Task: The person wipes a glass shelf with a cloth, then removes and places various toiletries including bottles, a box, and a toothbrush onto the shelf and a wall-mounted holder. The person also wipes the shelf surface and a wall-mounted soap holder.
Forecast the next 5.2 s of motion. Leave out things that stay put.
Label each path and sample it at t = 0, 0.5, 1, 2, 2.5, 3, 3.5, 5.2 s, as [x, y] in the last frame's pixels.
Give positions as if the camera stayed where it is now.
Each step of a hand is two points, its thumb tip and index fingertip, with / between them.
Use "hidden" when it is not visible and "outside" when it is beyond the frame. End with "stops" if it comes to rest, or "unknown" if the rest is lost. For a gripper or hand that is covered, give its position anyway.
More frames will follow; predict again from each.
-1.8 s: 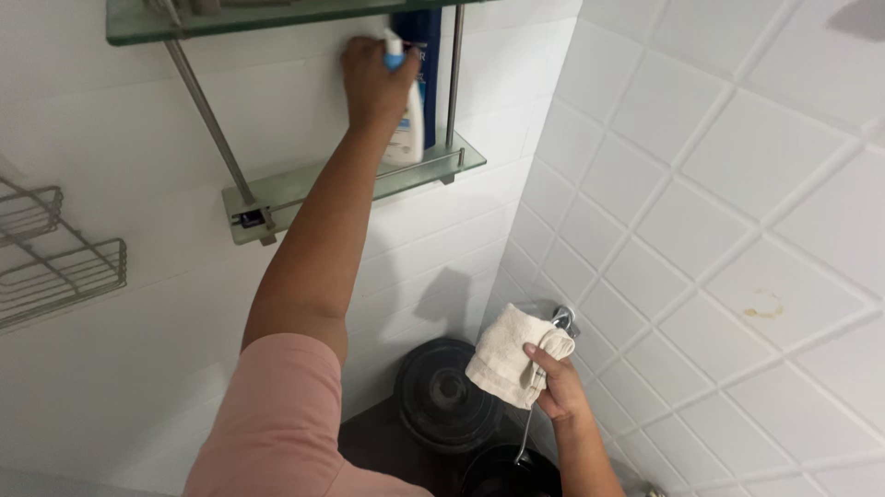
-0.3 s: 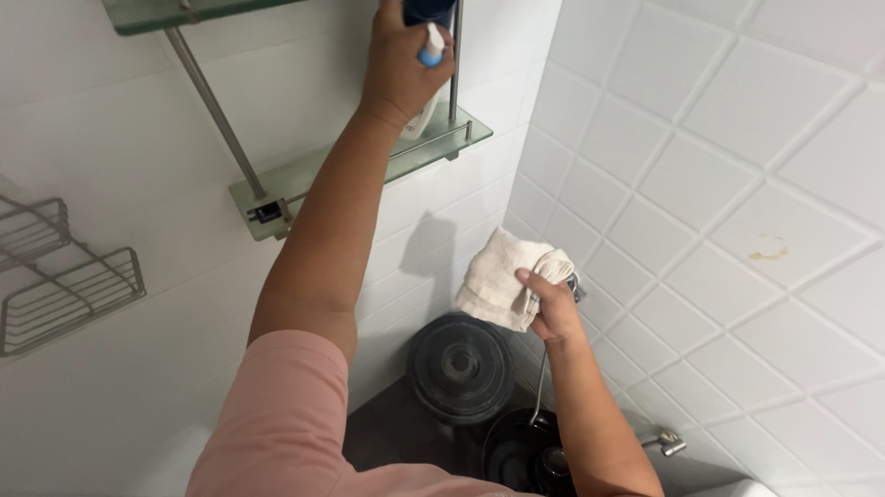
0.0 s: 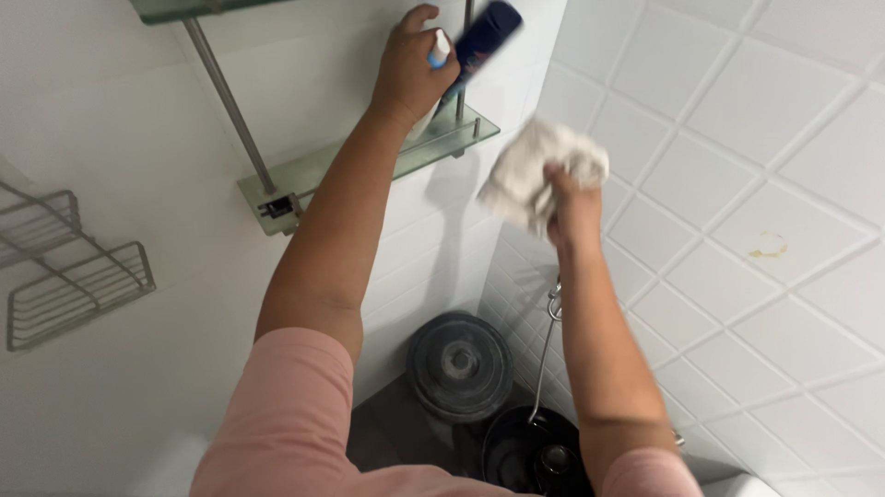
white cloth: [536, 173] [511, 173] [713, 377] outside outside outside outside [568, 295]
white pump bottle with blue collar: [429, 94] [526, 98] [715, 296] outside outside outside outside outside
dark blue shampoo bottle: [477, 50] [551, 100] [736, 320] outside outside outside stops
left hand: [452, 57]/[446, 49] [524, 114]/[537, 81] [743, 299]/[752, 291] outside outside outside outside unknown
right hand: [550, 166]/[558, 155] [514, 123]/[535, 74] [722, 332]/[777, 305] outside outside outside outside [583, 289]/[579, 275]

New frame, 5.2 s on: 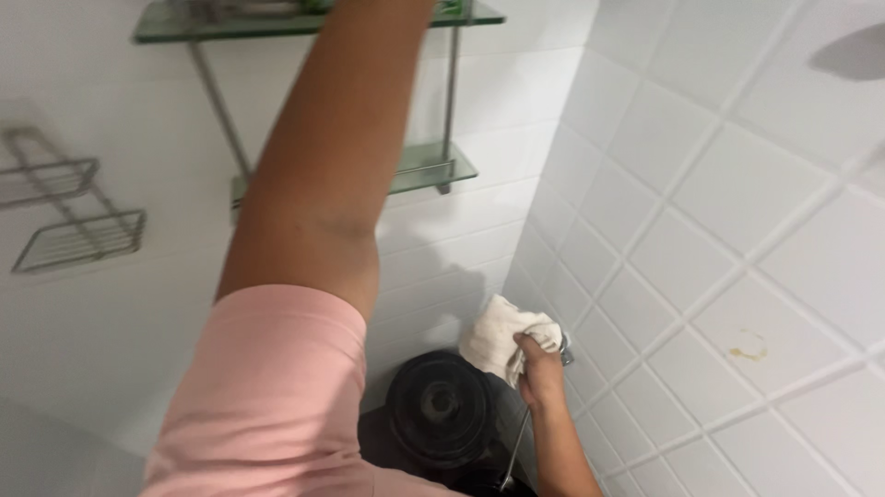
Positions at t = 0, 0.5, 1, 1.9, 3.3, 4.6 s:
white cloth: [502, 340] [524, 344] [512, 344] [515, 484] outside outside
green soap box: hidden hidden hidden [519, 394] outside outside
right hand: [517, 337]/[519, 322] [541, 342]/[541, 328] [526, 345]/[527, 334] [536, 421]/[527, 379] outside outside

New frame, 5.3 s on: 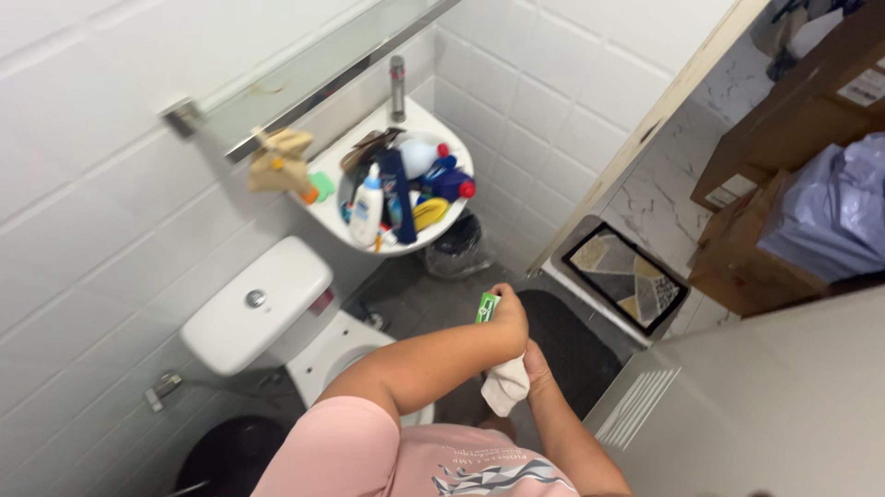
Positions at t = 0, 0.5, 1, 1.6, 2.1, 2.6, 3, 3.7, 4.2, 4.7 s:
white cloth: [505, 387] [584, 278] [579, 281] [484, 318] [366, 395] outside outside hidden hidden hidden
green soap box: [487, 309] [500, 243] hidden hidden hidden hidden hidden hidden hidden hidden
green oval soap bar: hidden [572, 245] [556, 255] [447, 309] [314, 396] outside outside hidden hidden hidden
left hand: [484, 343]/[490, 329] [511, 241]/[489, 229] [475, 199]/[456, 208] [473, 378]/[466, 373] [296, 461]/[280, 448] outside outside unknown
right hand: [510, 332]/[493, 331] [582, 241]/[578, 243] [567, 249]/[558, 250] [452, 299]/[442, 298] [325, 377]/[313, 370] outside outside unknown

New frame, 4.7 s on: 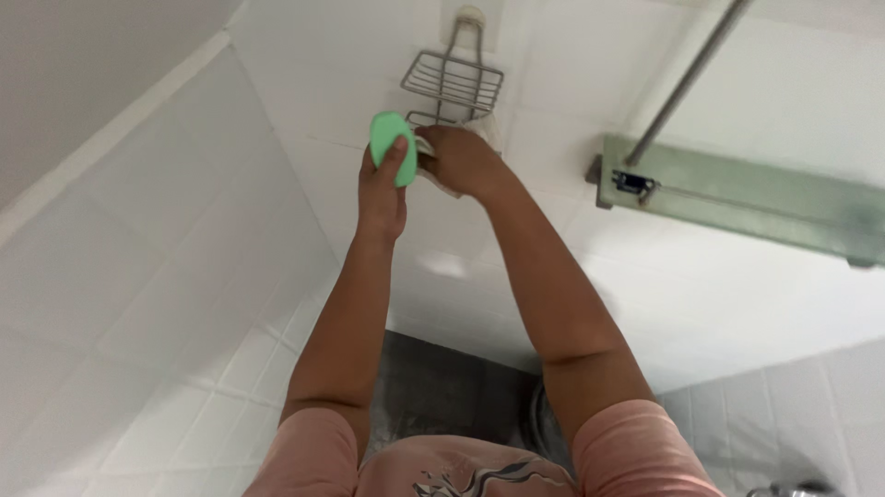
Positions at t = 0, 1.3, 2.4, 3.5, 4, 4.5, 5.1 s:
white cloth: [467, 149] [521, 85] [511, 282] [725, 355] outside outside outside
green oval soap bar: [393, 148] [423, 150] [460, 148] [441, 175] stops
small black razor cartridge: [633, 184] [633, 184] [633, 184] [596, 203] [738, 463] outside outside
left hand: [401, 141]/[398, 130] [445, 152]/[426, 134] [457, 154]/[473, 129] [599, 225]/[611, 193] outside outside outside
right hand: [419, 162]/[423, 135] [552, 84]/[558, 66] [535, 277]/[531, 272] [776, 380]/[783, 357] outside outside outside

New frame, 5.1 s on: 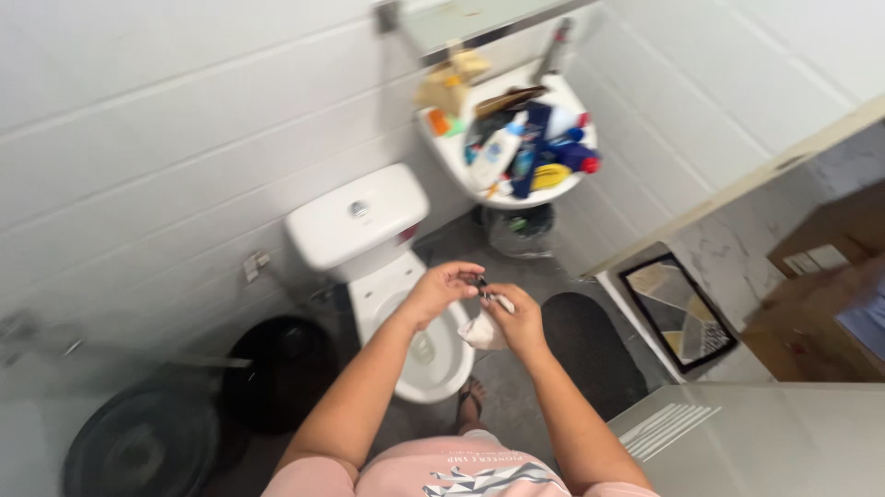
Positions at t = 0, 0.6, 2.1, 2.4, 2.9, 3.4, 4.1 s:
white cloth: [484, 329] [565, 241] outside outside outside hidden hidden
left hand: [475, 292]/[481, 270] [490, 256]/[487, 243] outside outside outside unknown
right hand: [484, 304]/[487, 292] [568, 223]/[580, 206] outside unknown

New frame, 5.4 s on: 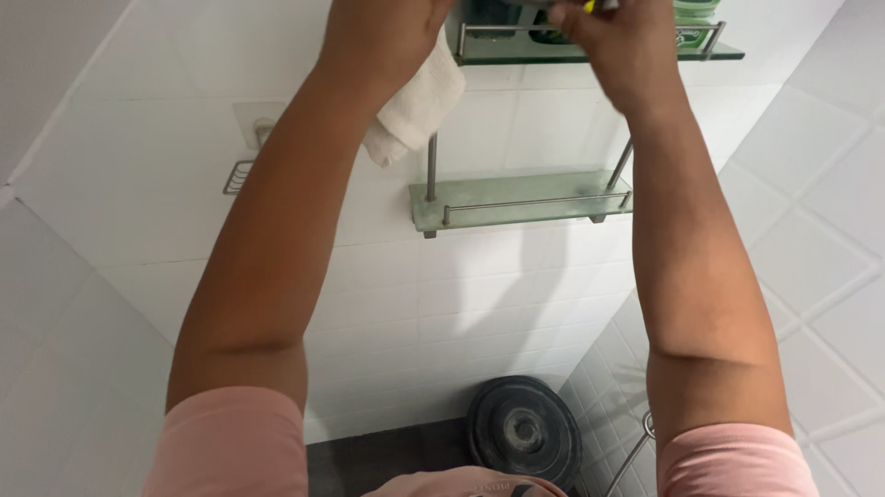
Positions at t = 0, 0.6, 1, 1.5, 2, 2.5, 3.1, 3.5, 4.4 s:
white cloth: [418, 105] [478, 297] [548, 363] outside outside outside outside outside [478, 377]
metal bidet sprayer head: [550, 4] [574, 234] [601, 322] outside outside outside hidden hidden hidden
left hand: [453, 10]/[443, 5] [525, 244]/[539, 201] [587, 317]/[596, 295] outside outside outside outside outside [510, 338]/[518, 300]
right hand: [551, 4]/outside [597, 231]/[581, 244] [617, 319]/[589, 327] outside outside outside outside outside [679, 171]/[720, 128]

